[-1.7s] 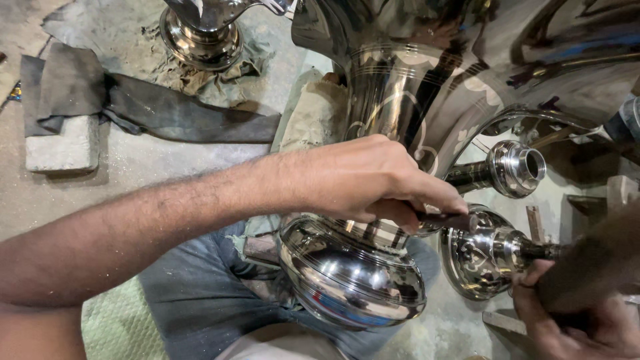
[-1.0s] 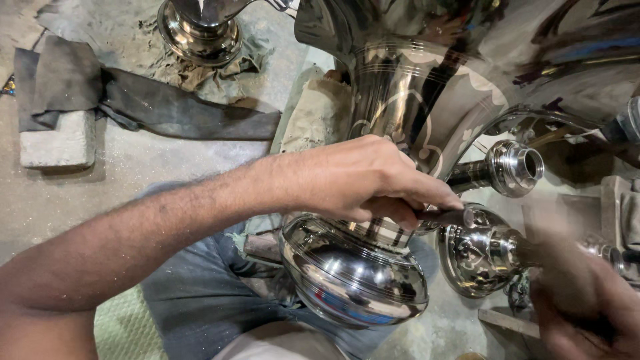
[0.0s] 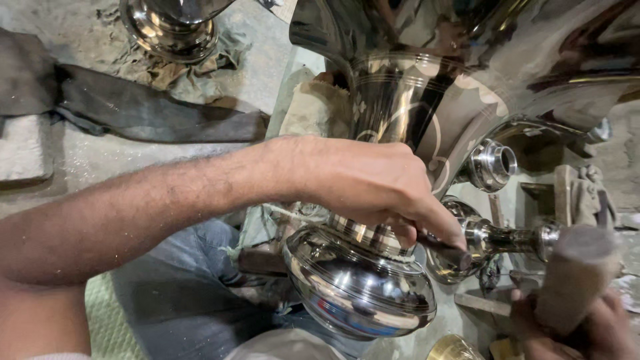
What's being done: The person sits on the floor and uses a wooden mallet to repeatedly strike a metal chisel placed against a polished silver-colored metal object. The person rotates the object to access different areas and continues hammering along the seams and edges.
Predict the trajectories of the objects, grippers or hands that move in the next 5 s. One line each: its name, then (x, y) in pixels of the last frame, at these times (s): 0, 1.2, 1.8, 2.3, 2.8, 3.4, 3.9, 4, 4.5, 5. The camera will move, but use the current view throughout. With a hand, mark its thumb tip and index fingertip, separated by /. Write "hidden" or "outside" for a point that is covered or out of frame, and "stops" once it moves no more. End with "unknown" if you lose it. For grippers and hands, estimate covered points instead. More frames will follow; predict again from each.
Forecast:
small metal chisel: (438, 248) (436, 241) (431, 228) (421, 220) (397, 202) (410, 201) (368, 155) (355, 164) (358, 192) hidden
wooden stick mallet: (573, 280) (604, 331) (574, 272) (607, 270) (509, 228) (537, 196) (500, 184) (514, 164) (468, 192) (431, 192)
left hand: (417, 239)/(466, 248) (411, 245)/(457, 242) (403, 236)/(446, 222) (398, 226)/(440, 210) (390, 219)/(429, 200) (384, 216)/(414, 196) (369, 185)/(382, 160) (369, 188)/(371, 162) (380, 210)/(378, 191) (368, 215)/(355, 195)
right hand: (530, 298)/(551, 286) (555, 291)/(539, 292) (559, 302)/(568, 267) (549, 280)/(570, 243) (545, 263)/(566, 230) (540, 262)/(547, 195) (540, 247)/(549, 190) (554, 241)/(566, 187) (552, 229)/(554, 193) (526, 212)/(496, 167)

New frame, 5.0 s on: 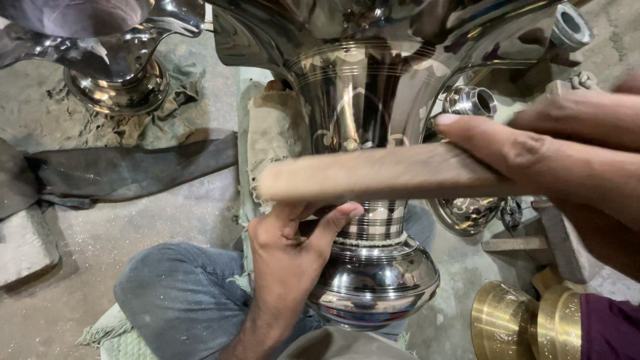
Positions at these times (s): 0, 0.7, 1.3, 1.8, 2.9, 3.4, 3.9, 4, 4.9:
wooden stick mallet: (395, 173) (394, 172) (338, 172) (363, 181) (421, 169) (404, 187) (361, 213) (398, 195) (395, 197)
left hand: (349, 209)/(332, 193) (353, 213)/(348, 198) (351, 213)/(340, 197) (353, 214)/(349, 204) (380, 215)/(370, 199) (357, 224)/(357, 210) (354, 224)/(352, 203) (349, 225)/(349, 207) (363, 229)/(356, 207)
right hand: (491, 164)/(445, 131) (510, 181)/(471, 130) (507, 176)/(465, 126) (511, 189)/(442, 120) (524, 201)/(529, 142) (532, 199)/(523, 152) (523, 191)/(516, 160) (521, 188)/(518, 159) (490, 188)/(499, 172)

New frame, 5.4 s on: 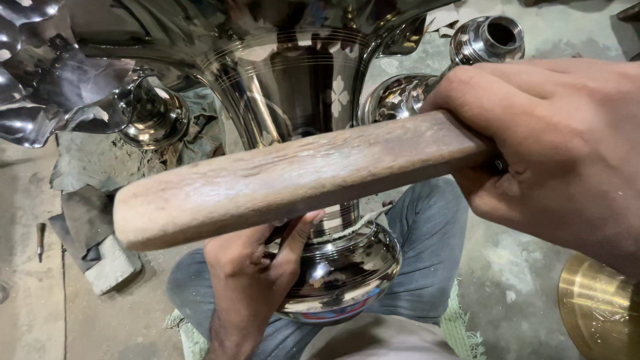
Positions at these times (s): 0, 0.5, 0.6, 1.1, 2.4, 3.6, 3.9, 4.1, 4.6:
small metal chisel: hidden hidden hidden (317, 196) hidden (330, 199) hidden hidden hidden
wooden stick mallet: (305, 178) (249, 230) (323, 182) (451, 104) (333, 222) (362, 138) (399, 178) (392, 180) (330, 210)
left hand: (311, 217)/(297, 207) (303, 228)/(290, 208) (306, 220)/(292, 201) (342, 201)/(331, 176) (319, 219)/(313, 202) (345, 206)/(329, 207) (334, 210)/(334, 197) (331, 216)/(327, 203) (330, 229)/(327, 214)
right hand: (454, 149)/(448, 117) (430, 161)/(430, 131) (438, 154)/(430, 132) (494, 167)/(509, 96) (467, 178)/(435, 135) (484, 168)/(472, 110) (478, 170)/(442, 121) (468, 163)/(423, 116) (468, 176)/(454, 138)

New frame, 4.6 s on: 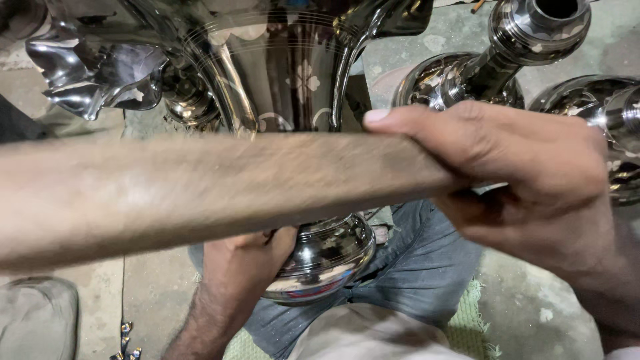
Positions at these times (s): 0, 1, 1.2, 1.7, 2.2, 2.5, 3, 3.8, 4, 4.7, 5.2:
large polished silver flared vase: (280, 80) (314, 67) (295, 72) (297, 80) (295, 67) (269, 71) stops
small metal chisel: hidden (152, 55) (159, 44) hidden hidden hidden (197, 99) (365, 98) (366, 98) (365, 106) (365, 111)
wooden stick mallet: (225, 195) hidden hidden hidden (364, 287) (364, 287) (364, 287) (487, 135) (475, 108) (454, 139) (483, 87)
left hand: (299, 214)/(295, 199) (79, 37)/(134, 24) (92, 21)/(144, 23) outside outside (21, 22)/(28, 12) (203, 99)/(199, 35) (345, 110)/(376, 67) (336, 116)/(375, 67) (335, 116)/(363, 90) (338, 122)/(367, 91)
right hand: (419, 173)/(384, 130) (475, 145)/(471, 123) outside outside outside (420, 106)/(424, 90) (467, 266)/(470, 248) (467, 205)/(464, 180) (462, 188)/(461, 168) (435, 175)/(432, 148) (440, 182)/(440, 166)

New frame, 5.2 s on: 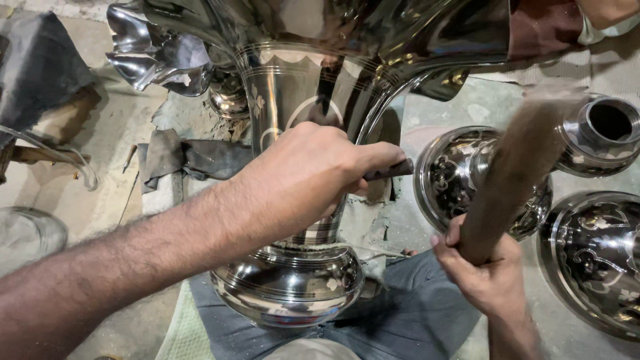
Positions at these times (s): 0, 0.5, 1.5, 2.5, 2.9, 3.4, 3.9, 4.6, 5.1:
small metal chisel: (386, 171) (384, 177) (383, 195) (377, 198) (379, 208) (375, 211) (368, 200) (372, 208) (373, 221)
wooden stick mallet: (512, 178) (475, 199) (479, 220) (537, 214) (448, 235) (526, 265) (523, 250) (525, 251) (451, 248)
left hand: (356, 173)/(394, 154) (364, 186)/(388, 164) (352, 194)/(394, 185) (353, 206)/(404, 185) (353, 214)/(404, 196) (350, 219)/(397, 204) (346, 208)/(382, 198) (346, 220)/(395, 198) (341, 214)/(378, 215)
right hand: (441, 256)/(446, 240) (438, 250)/(444, 241) (417, 262)/(426, 252) (433, 270)/(444, 260) (406, 269)/(417, 268) (405, 265)/(414, 267) (420, 257)/(448, 246) (420, 276)/(437, 276) (403, 270)/(417, 271)

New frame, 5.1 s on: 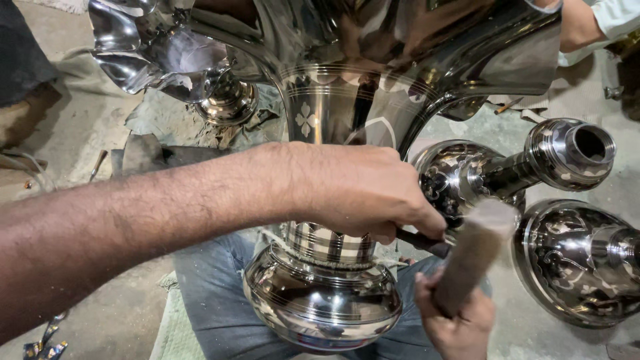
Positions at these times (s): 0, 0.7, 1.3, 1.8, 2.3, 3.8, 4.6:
small metal chisel: (420, 241) (415, 235) (409, 241) (437, 177) (433, 184) (433, 187) (424, 191)
wooden stick mallet: (468, 260) (545, 287) (543, 320) (527, 284) (495, 188) (542, 158) (466, 214)
left hand: (386, 234)/(424, 234) (391, 237)/(439, 231) (383, 232)/(415, 237) (419, 190)/(459, 160) (399, 184)/(446, 161) (403, 203)/(442, 170) (393, 200)/(426, 178)
right hand: (422, 282)/(438, 283) (430, 275)/(447, 280) (434, 274)/(456, 278) (407, 260)/(430, 245) (464, 258)/(479, 226) (466, 227)/(470, 224) (452, 226)/(458, 219)

